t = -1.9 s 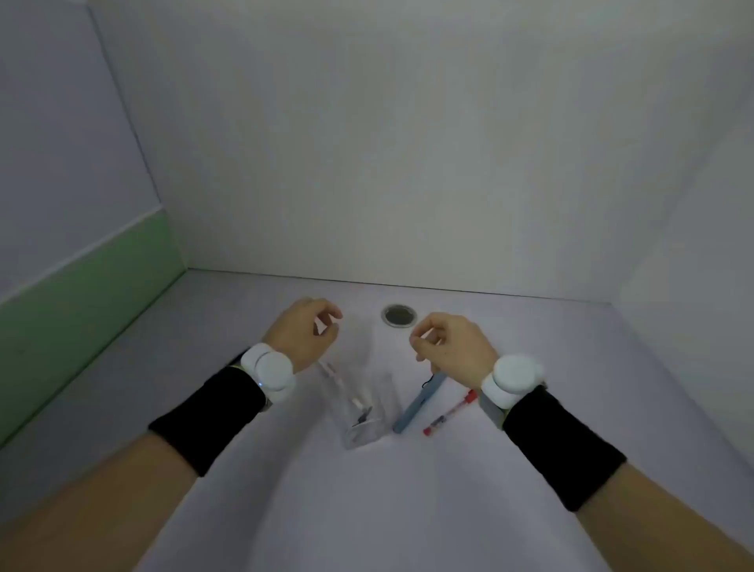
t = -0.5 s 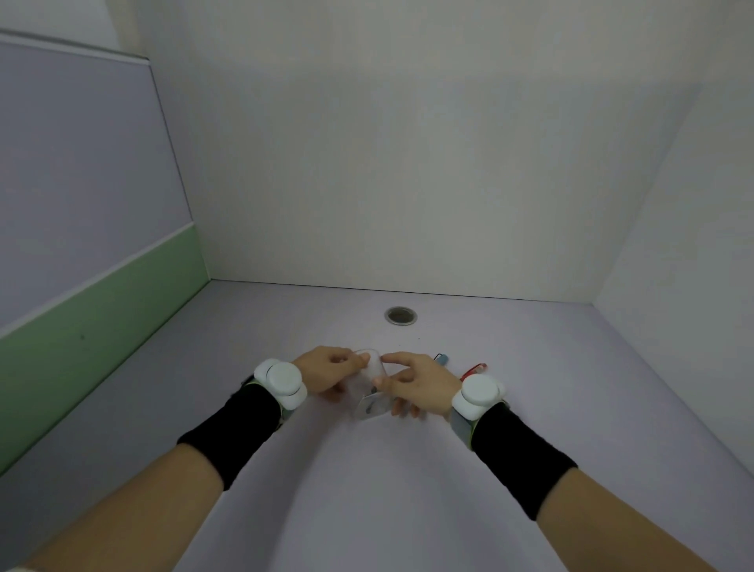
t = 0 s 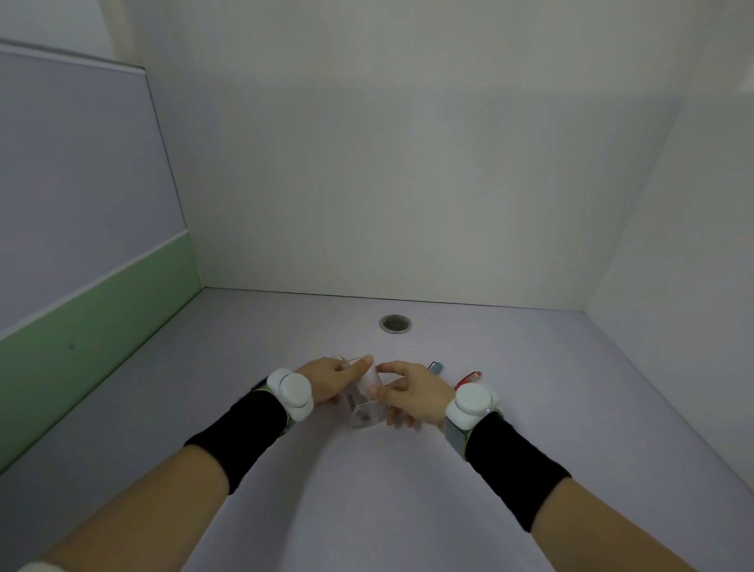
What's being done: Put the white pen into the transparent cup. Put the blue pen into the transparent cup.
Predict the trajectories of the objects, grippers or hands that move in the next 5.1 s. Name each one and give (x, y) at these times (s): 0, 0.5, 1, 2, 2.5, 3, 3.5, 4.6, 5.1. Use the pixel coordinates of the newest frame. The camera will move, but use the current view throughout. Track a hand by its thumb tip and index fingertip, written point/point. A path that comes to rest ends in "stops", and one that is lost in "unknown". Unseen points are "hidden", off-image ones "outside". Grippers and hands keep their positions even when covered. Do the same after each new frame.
transparent plastic cup: (365, 395) (362, 388) (362, 384) (355, 374) (354, 364) (355, 366) (354, 369) (362, 372) (360, 371)
white pen: hidden (373, 354) (378, 340) (364, 346) (363, 341) (364, 341) (365, 345) (379, 331) (374, 343)
blue pen: (434, 369) (434, 369) (434, 369) (434, 369) (413, 390) (412, 383) (417, 349) (375, 350) (376, 357)
left hand: (368, 357)/(359, 383) (372, 364)/(372, 361) (377, 381)/(379, 354) (368, 383)/(356, 345) (363, 379)/(347, 333) (359, 378)/(352, 344) (361, 379)/(351, 345) stops
right hand: (365, 387)/(376, 367) (364, 393)/(371, 359) (369, 397)/(374, 353) (410, 354)/(404, 345) (422, 382)/(416, 372) (427, 384)/(423, 376) (434, 359)/(434, 353) (402, 337)/(391, 320) (434, 344)/(427, 340)

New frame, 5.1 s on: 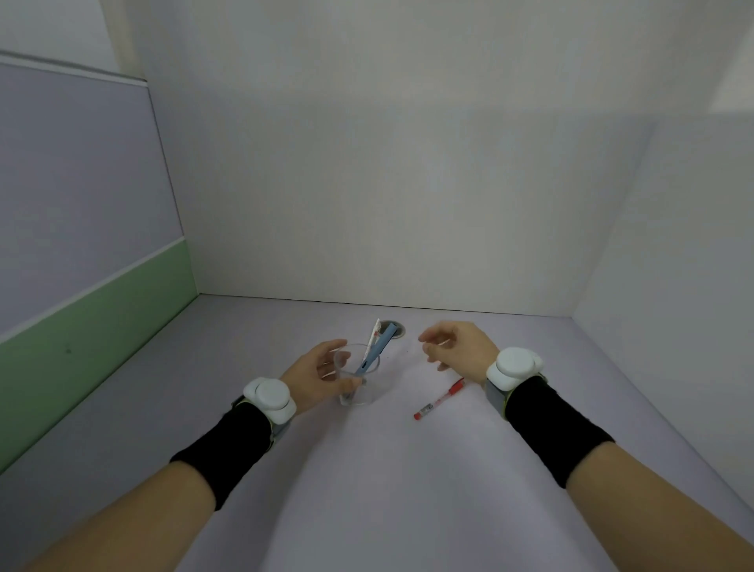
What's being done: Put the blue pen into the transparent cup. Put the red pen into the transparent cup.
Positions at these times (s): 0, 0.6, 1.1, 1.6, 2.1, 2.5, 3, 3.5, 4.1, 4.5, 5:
red pen: (443, 397) (442, 400) (439, 399) (400, 361) (366, 352) (349, 324) (338, 334) (347, 344) (343, 361) stops
left hand: (361, 385)/(348, 345) (359, 378)/(349, 344) (358, 378)/(348, 343) (345, 327)/(354, 324) (362, 345)/(368, 352) (351, 335)/(350, 338) (342, 329)/(349, 336) (351, 347)/(356, 335) (351, 355)/(344, 331) (340, 363)/(332, 322) (349, 388)/(342, 359)
right hand: (427, 347)/(421, 343) (457, 394)/(449, 390) (456, 401)/(455, 397) (421, 357)/(419, 357) (384, 337)/(385, 328) (397, 317)/(397, 295) (406, 338)/(401, 330) (402, 346)/(397, 342) (399, 354)/(394, 350) (392, 347)/(398, 335) (371, 372)/(383, 345)

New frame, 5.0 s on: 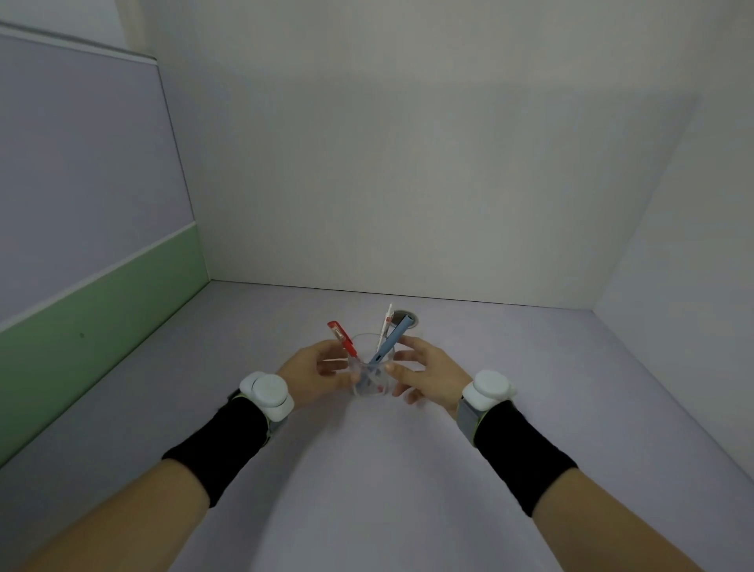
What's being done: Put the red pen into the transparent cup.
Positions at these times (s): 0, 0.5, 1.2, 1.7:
transparent plastic cup: (370, 364) (372, 351) (353, 303) (347, 300)
white pen: (383, 333) (383, 321) (365, 278) (359, 276)
blue pen: (386, 346) (388, 332) (366, 281) (359, 278)
red pen: (355, 353) (354, 338) (341, 292) (336, 289)
left hand: (360, 378)/(354, 349) (360, 363)/(360, 335) (343, 313)/(341, 293) (340, 310)/(336, 290)
right hand: (384, 363)/(396, 335) (382, 355)/(386, 336) (360, 303)/(371, 290) (354, 300)/(365, 290)

